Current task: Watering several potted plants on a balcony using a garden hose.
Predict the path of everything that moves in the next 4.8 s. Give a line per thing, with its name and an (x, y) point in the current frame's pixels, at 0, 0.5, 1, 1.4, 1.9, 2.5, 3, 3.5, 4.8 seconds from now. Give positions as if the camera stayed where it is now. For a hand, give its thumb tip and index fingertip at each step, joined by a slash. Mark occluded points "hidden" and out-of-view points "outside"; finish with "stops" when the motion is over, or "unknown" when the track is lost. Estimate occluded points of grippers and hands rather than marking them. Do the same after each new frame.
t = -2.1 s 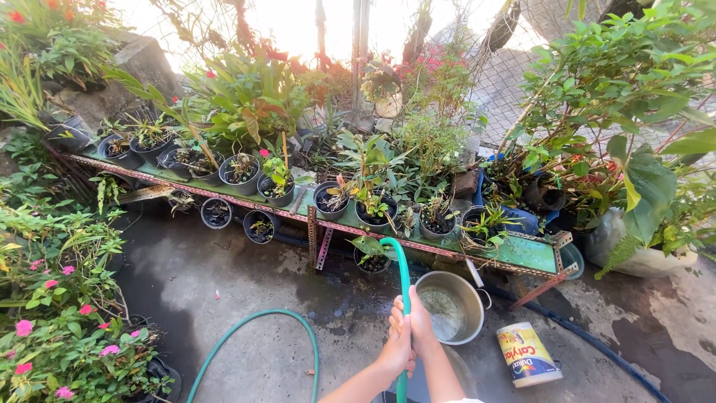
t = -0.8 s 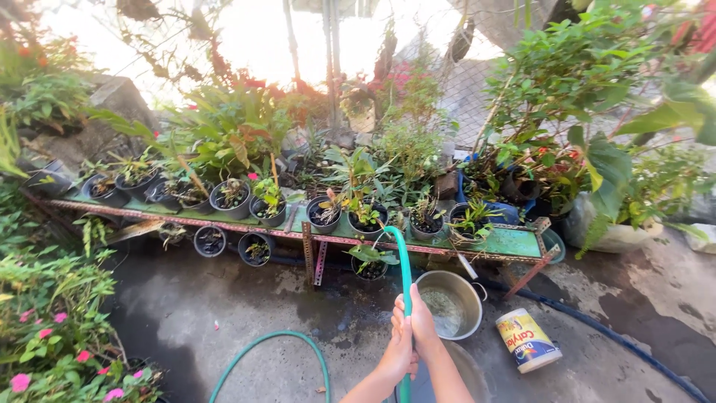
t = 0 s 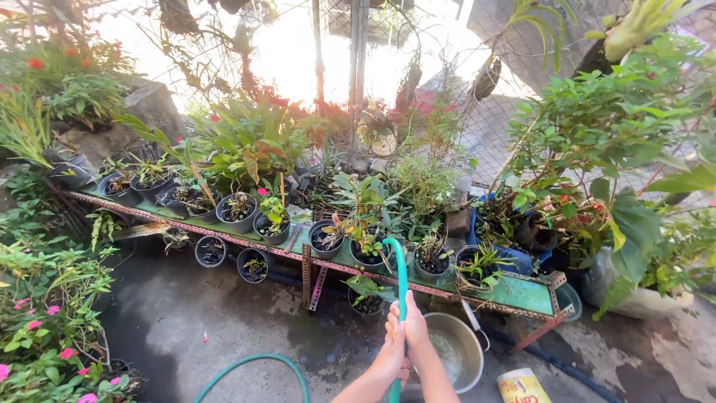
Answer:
green garden hose: (403, 298) (405, 293) (409, 293) (405, 297) (410, 296) (405, 292) (408, 285) (406, 283) (402, 280)
left hand: (400, 321)/(408, 331) (404, 310)/(410, 317) (407, 311)/(415, 323) (406, 316)/(415, 331) (411, 314)/(416, 324) (406, 312)/(414, 325) (410, 308)/(414, 316) (408, 304)/(407, 304) (404, 298)/(407, 303)
right hand: (410, 290)/(398, 313) (410, 279)/(400, 302) (415, 280)/(405, 303) (410, 283)/(403, 308) (415, 284)/(408, 307) (410, 278)/(403, 302) (413, 273)/(406, 297) (411, 271)/(404, 295) (408, 267)/(400, 289)

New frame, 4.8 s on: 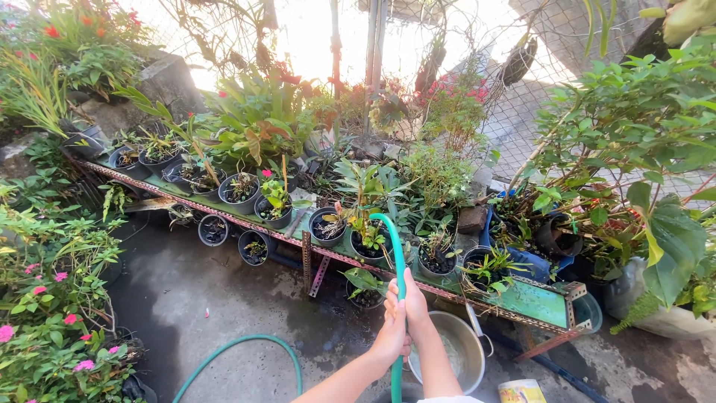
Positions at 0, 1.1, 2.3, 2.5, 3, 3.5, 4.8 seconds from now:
green garden hose: (401, 282) (404, 277) (401, 279) (397, 279) (398, 284) (400, 294) (410, 302)
left hand: (400, 302)/(404, 306) (403, 297)/(404, 298) (399, 301)/(401, 305) (395, 302)/(399, 305) (396, 308)/(405, 317) (399, 318)/(407, 324) (406, 323)/(415, 328)
right hand: (409, 269)/(397, 291) (413, 263)/(399, 285) (410, 268)/(396, 291) (404, 268)/(392, 290) (406, 274)/(394, 296) (408, 284)/(397, 308) (415, 291)/(404, 315)

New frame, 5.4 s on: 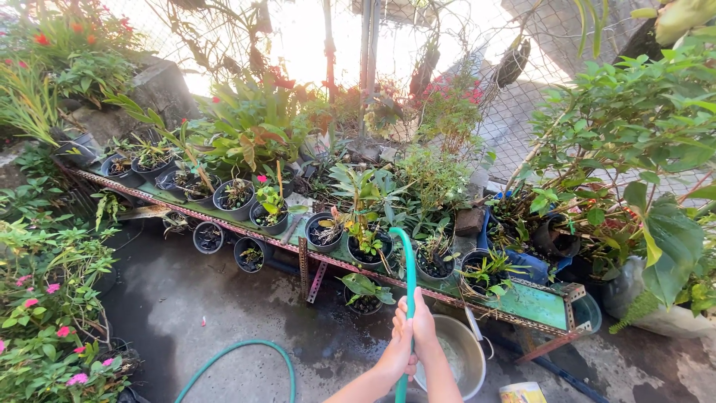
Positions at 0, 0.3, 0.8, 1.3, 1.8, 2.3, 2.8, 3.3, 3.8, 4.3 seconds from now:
green garden hose: (411, 296) (408, 296) (403, 291) (396, 296) (414, 313) (422, 315) (421, 314) (420, 318) (423, 324) (429, 320)
left hand: (407, 321)/(410, 325) (407, 318)/(411, 325) (400, 315)/(409, 324) (394, 321)/(402, 324) (409, 336)/(417, 341) (418, 339)/(417, 331) (415, 338)/(426, 348) (416, 343)/(425, 359) (418, 347)/(428, 359) (426, 349)/(421, 336)
right hand: (418, 288)/(405, 311) (415, 286)/(402, 308) (409, 281)/(398, 304) (403, 286)/(392, 310) (421, 304)/(408, 327) (431, 306)/(417, 330) (430, 306)/(415, 328) (429, 309)/(415, 331) (431, 313)/(418, 338) (437, 313)/(422, 337)

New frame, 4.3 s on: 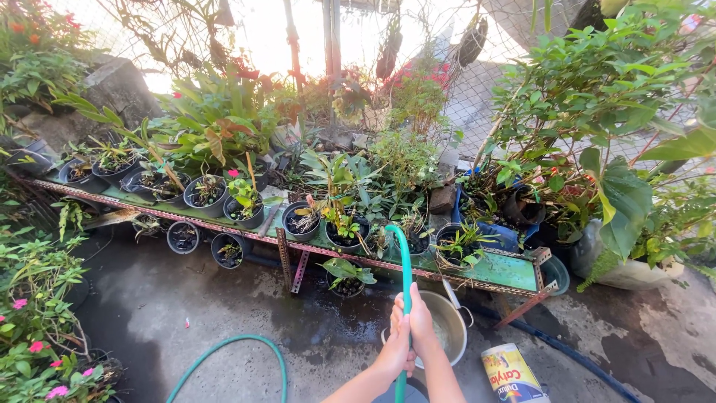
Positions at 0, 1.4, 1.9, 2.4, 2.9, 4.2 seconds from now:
green garden hose: (406, 291) (400, 289) (413, 289) (428, 297) (427, 293) (428, 282)
left hand: (405, 318)/(400, 307) (400, 316)/(406, 326) (410, 314)/(406, 307) (423, 322)/(431, 325) (421, 318)/(430, 323) (422, 307)/(425, 306)
right hand: (413, 283)/(400, 306) (408, 279)/(397, 303) (421, 280)/(406, 302) (437, 288)/(422, 310) (436, 287)/(420, 306) (437, 274)/(422, 294)

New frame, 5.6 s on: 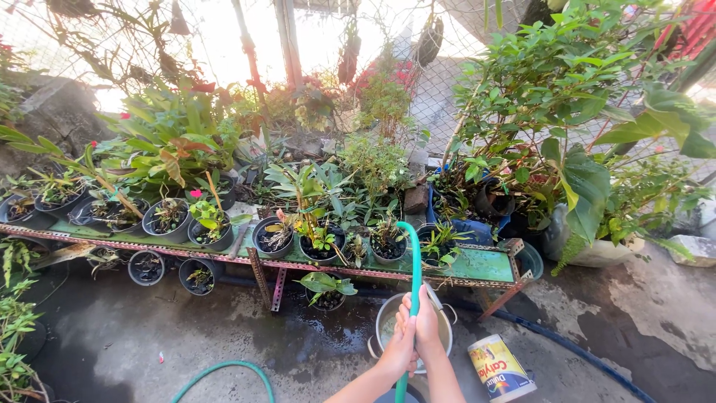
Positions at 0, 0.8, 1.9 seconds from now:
green garden hose: (415, 293) (414, 315) (396, 309)
left hand: (411, 319)/(416, 318) (410, 340)/(420, 345) (393, 336)/(399, 331)
right hand: (424, 285)/(409, 306) (423, 308)/(409, 330) (405, 301)/(392, 326)

